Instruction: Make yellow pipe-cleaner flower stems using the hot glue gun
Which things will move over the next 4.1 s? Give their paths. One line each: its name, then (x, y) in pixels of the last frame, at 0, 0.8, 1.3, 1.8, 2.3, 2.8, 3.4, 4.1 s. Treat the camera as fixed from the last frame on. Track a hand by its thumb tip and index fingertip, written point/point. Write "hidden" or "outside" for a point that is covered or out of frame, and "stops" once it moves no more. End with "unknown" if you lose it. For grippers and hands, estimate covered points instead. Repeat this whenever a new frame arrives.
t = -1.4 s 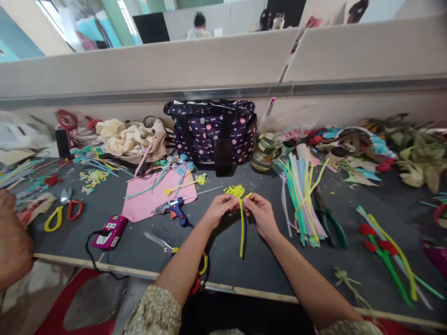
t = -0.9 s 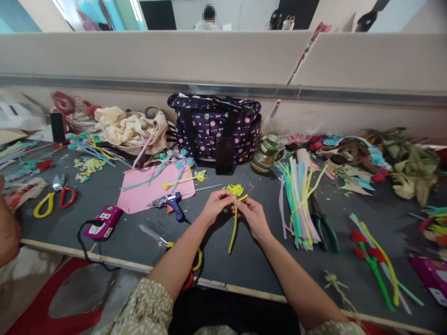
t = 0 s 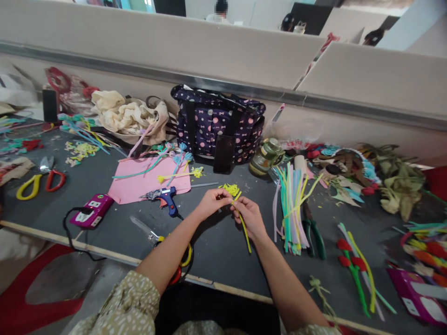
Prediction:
yellow pipe cleaner: (243, 224) (241, 202) (241, 207) (240, 205) (234, 204) (234, 202) (233, 201) (235, 205)

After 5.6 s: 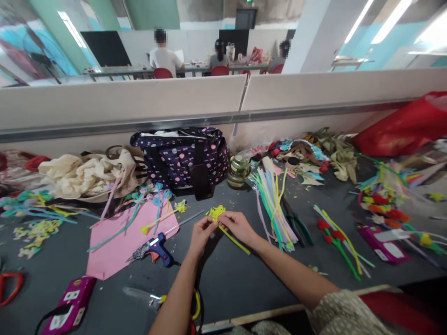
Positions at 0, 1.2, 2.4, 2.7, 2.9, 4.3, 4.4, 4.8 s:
yellow pipe cleaner: (233, 239) (226, 243) (225, 243) (225, 243) (225, 243) (226, 245) stops
beige cardboard piece: (267, 165) (284, 171) (284, 284) (283, 287) (288, 286) (286, 294) stops
right hand: (220, 217)/(218, 224) (285, 174)/(285, 168) (294, 274)/(286, 267) (293, 285)/(287, 275) (289, 287)/(290, 266) (226, 212)/(222, 216) (225, 208)/(222, 214) (220, 215)/(218, 215)

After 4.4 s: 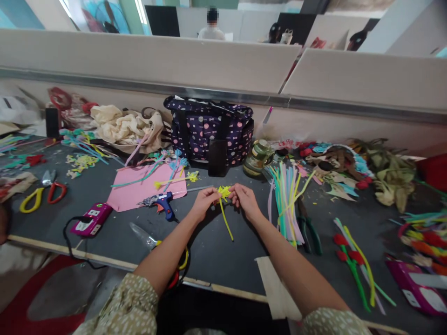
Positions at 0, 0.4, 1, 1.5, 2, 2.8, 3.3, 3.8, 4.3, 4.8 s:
yellow pipe cleaner: (226, 218) (226, 219) (224, 219) (227, 217) (223, 215) (227, 220) (233, 212) (234, 199) stops
right hand: (234, 184)/(229, 190) (227, 190)/(225, 190) (227, 191)/(228, 195) (225, 192)/(227, 196) (226, 191)/(226, 195) (225, 198)/(224, 201) (222, 198)/(223, 200) (228, 198)/(226, 200) stops

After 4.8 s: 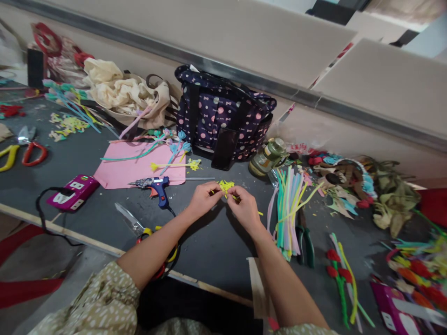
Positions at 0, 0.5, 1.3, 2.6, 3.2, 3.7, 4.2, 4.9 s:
yellow pipe cleaner: (236, 197) (256, 205) (228, 192) (234, 197) (233, 198) (229, 192) (235, 197) (237, 199)

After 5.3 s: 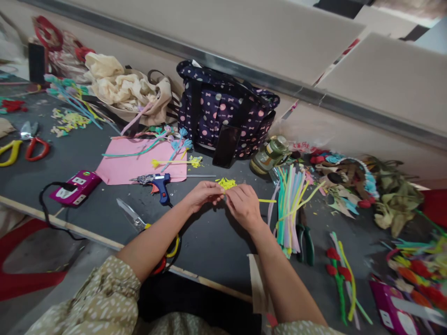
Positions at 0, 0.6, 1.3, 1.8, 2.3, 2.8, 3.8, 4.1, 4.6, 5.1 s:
yellow pipe cleaner: (258, 200) (251, 185) (257, 197) (254, 194) (251, 187) (250, 181) (252, 193) (252, 186) stops
left hand: (226, 191)/(224, 194) (224, 184)/(223, 184) (227, 189)/(226, 191) (225, 188)/(224, 191) (224, 187)/(223, 189) (226, 190)/(227, 192) stops
right hand: (228, 197)/(223, 196) (231, 189)/(228, 192) (231, 191)/(229, 192) (229, 191)/(227, 191) (228, 189)/(224, 191) (231, 186)/(229, 190) (229, 193)/(225, 194) (228, 192)/(225, 191) stops

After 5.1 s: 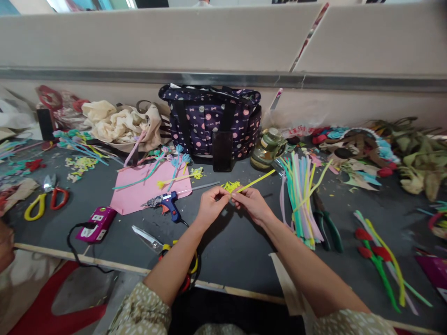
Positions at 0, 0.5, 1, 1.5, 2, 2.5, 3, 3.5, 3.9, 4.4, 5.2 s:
yellow pipe cleaner: (252, 183) (251, 185) (258, 188) (239, 223) (232, 219) (225, 217) (219, 203) (218, 204) (221, 218) (221, 219) (224, 214)
left hand: (231, 195)/(231, 198) (232, 194)/(230, 191) (228, 192)/(229, 189) (224, 189)/(226, 185) (227, 190)/(227, 194) (224, 188)/(224, 193) (214, 183)/(214, 188) (217, 186)/(217, 187) (231, 198)/(229, 200) (234, 200)/(231, 201) (233, 196)/(229, 199)
right hand: (231, 195)/(231, 197) (235, 189)/(234, 193) (232, 192)/(230, 194) (230, 197)/(230, 201) (228, 197)/(227, 202) (224, 202)/(226, 206) (221, 219)/(226, 221) (227, 202)/(229, 203) (233, 192)/(232, 195) stops

